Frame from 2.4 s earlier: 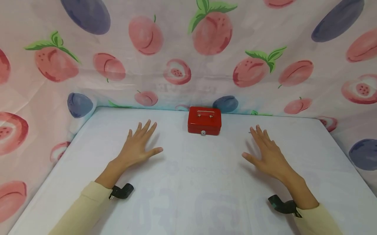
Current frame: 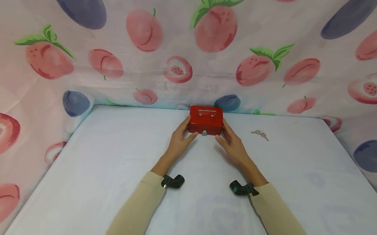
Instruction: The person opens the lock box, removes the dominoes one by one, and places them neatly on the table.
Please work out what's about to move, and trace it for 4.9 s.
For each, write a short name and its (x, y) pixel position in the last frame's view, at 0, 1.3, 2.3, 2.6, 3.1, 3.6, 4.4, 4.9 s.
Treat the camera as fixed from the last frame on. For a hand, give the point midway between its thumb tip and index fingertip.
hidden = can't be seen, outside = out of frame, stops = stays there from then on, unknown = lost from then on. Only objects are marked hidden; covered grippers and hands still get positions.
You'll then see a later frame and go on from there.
red metal lock box: (206, 121) (206, 125) (205, 134) (205, 136) (205, 139) (205, 141) (205, 144) (205, 144)
left hand: (195, 125) (193, 127) (192, 136) (192, 139) (191, 143) (191, 146) (191, 149) (191, 149)
right hand: (221, 129) (222, 129) (222, 139) (222, 141) (222, 145) (223, 147) (223, 151) (223, 152)

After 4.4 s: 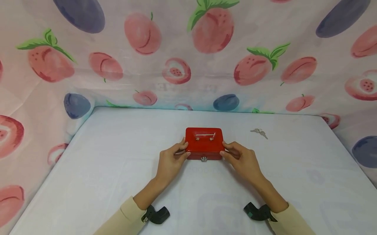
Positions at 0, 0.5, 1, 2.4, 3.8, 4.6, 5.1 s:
right hand: (222, 150) (222, 151) (224, 151) (266, 129) (226, 142) (222, 146) (222, 148)

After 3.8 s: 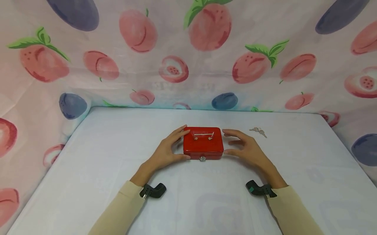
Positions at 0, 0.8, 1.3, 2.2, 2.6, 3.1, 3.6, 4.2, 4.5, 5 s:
red metal lock box: (203, 143) (204, 145) (204, 146) (205, 148) stops

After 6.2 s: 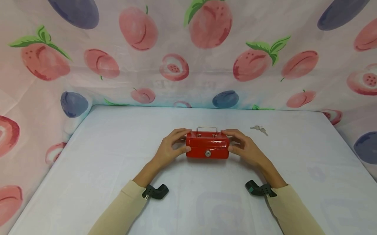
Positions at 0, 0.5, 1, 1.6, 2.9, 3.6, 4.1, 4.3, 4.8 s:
red metal lock box: (208, 145) (207, 144) (207, 142) (207, 139) (208, 137) stops
right hand: (225, 140) (225, 142) (224, 142) (225, 140) (253, 125) (256, 131) (257, 131) stops

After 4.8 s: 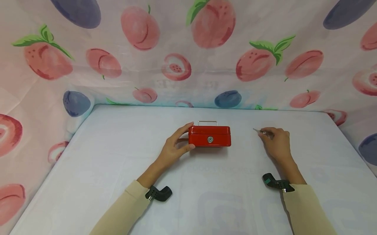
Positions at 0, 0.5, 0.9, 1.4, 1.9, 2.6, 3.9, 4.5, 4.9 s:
small silver keys on a ring: (262, 132) (260, 132) (259, 132) (256, 127) (253, 126) (249, 125) (228, 136) (220, 139) (215, 143)
right hand: (262, 132) (263, 131) (262, 133) (259, 127) (255, 122) (249, 122) (230, 136) (221, 139) (215, 141)

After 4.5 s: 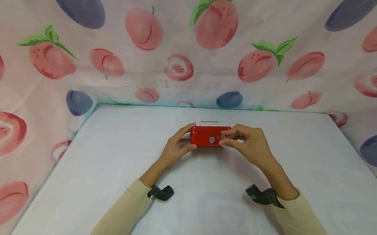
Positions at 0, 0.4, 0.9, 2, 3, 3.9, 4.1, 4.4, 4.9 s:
small silver keys on a ring: (223, 138) (218, 143) (217, 144) (215, 144) (213, 143) stops
right hand: (222, 139) (217, 141) (215, 143) stops

